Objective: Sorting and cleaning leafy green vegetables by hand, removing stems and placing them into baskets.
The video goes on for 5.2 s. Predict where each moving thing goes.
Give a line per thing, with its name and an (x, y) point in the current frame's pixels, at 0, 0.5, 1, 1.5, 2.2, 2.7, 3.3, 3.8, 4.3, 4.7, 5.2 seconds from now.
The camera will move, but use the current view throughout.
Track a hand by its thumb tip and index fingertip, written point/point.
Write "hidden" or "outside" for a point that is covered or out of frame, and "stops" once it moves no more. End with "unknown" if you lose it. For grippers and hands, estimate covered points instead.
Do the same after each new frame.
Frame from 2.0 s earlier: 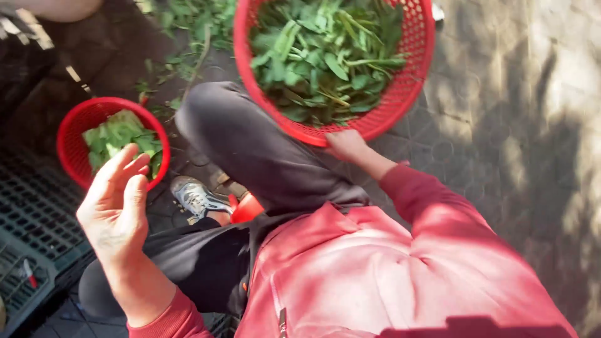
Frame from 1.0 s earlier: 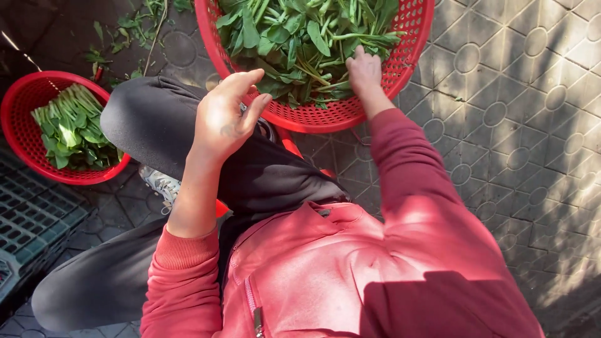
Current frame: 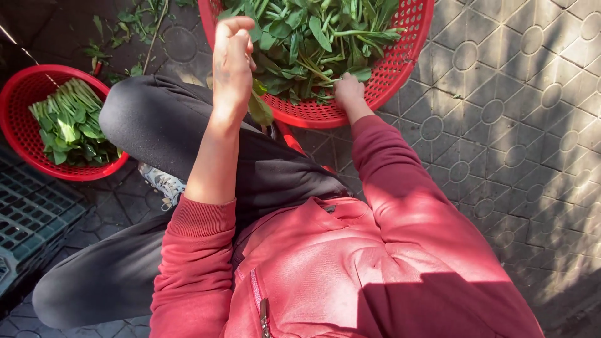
bunch of leafy green stems: (255, 94) (258, 80) (262, 69) (265, 66) (258, 63) (245, 73) (262, 58) (259, 63) (256, 62) (261, 58) (271, 55)
left hand: (242, 33)/(251, 24) (242, 20)/(248, 2) (257, 29)/(264, 13) (248, 28)/(262, 16) (243, 26)/(255, 27) (236, 34)/(247, 36) (266, 29)/(274, 29) (247, 34)/(256, 23) (235, 28)/(249, 31) (242, 27)/(253, 33) (262, 23)/(271, 27)
right hand: (338, 92)/(336, 91) (355, 37)/(355, 29) (270, 30)/(286, 15) (258, 47)/(258, 37) (348, 64)/(355, 49) (356, 40)/(364, 38) (356, 41)/(358, 30) (263, 50)/(262, 46) (294, 40)/(286, 33) (357, 49)/(364, 53) (393, 25)/(395, 18)

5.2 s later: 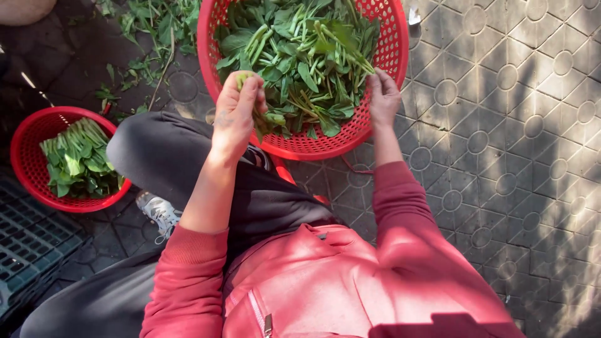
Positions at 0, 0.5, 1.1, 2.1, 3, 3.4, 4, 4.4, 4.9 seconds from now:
bunch of leafy green stems: (259, 105) (267, 115) (245, 107) (247, 99) (239, 107) (234, 104) (250, 104) stops
left hand: (251, 80)/(260, 82) (268, 100)/(268, 93) (240, 85)/(247, 76) (238, 77)/(250, 72) (228, 81)/(231, 72) (224, 79)/(229, 72) (237, 80)/(244, 80) (237, 84)/(244, 78) (244, 83)/(251, 80)
right hand: (372, 75)/(374, 69) (275, 98)/(276, 73) (247, 97)/(247, 82) (346, 76)/(353, 73) (246, 98)/(238, 88) (244, 104)/(234, 94) (337, 55)/(341, 53) (340, 51)/(345, 44) (320, 38)/(320, 36)

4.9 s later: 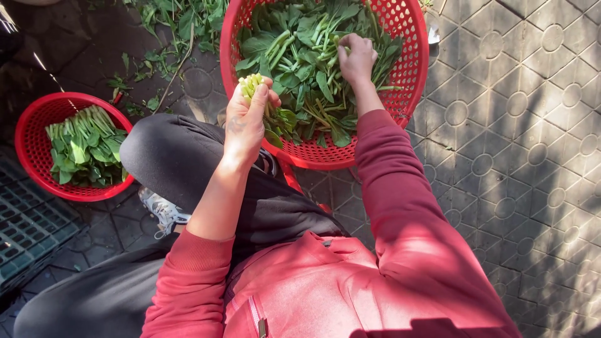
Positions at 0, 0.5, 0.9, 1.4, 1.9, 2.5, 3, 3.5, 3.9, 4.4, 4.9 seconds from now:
bunch of leafy green stems: (269, 109) (271, 110) (240, 112) (31, 230) (67, 206) (89, 204) (132, 207) (155, 223) (101, 234) outside (87, 157)
left hand: (263, 84)/(270, 82) (262, 89)/(270, 84) (224, 96)/(233, 78) (6, 220)/(10, 210) (44, 199)/(46, 189) (63, 189)/(69, 182) (110, 190)/(125, 177) (150, 196)/(157, 188) (109, 217)/(57, 189) outside (98, 157)/(79, 155)
right hand: (338, 43)/(339, 41) (350, 34)/(351, 26) outside (15, 155)/(0, 142) (49, 200)/(38, 186) (71, 197)/(61, 189) (60, 165)/(33, 147) (110, 213)/(116, 201) (58, 217)/(60, 208) outside (88, 123)/(102, 131)

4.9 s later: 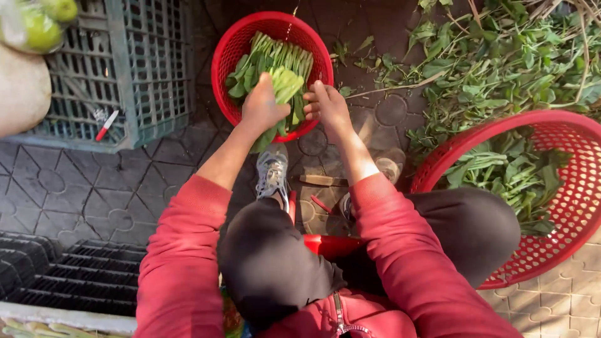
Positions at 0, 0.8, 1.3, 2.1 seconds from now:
bunch of leafy green stems: (279, 99) (279, 78) (273, 83) (278, 78)
stack of trimmed leafy greens: (268, 68) (268, 68) (276, 74) (277, 78)
left hand: (287, 107)/(274, 91) (287, 72)/(267, 45) (268, 46)/(247, 42) (280, 62)/(255, 50)
right hand: (316, 82)/(309, 88) (290, 62)/(293, 58) (299, 66)/(317, 68) (288, 72)/(306, 65)

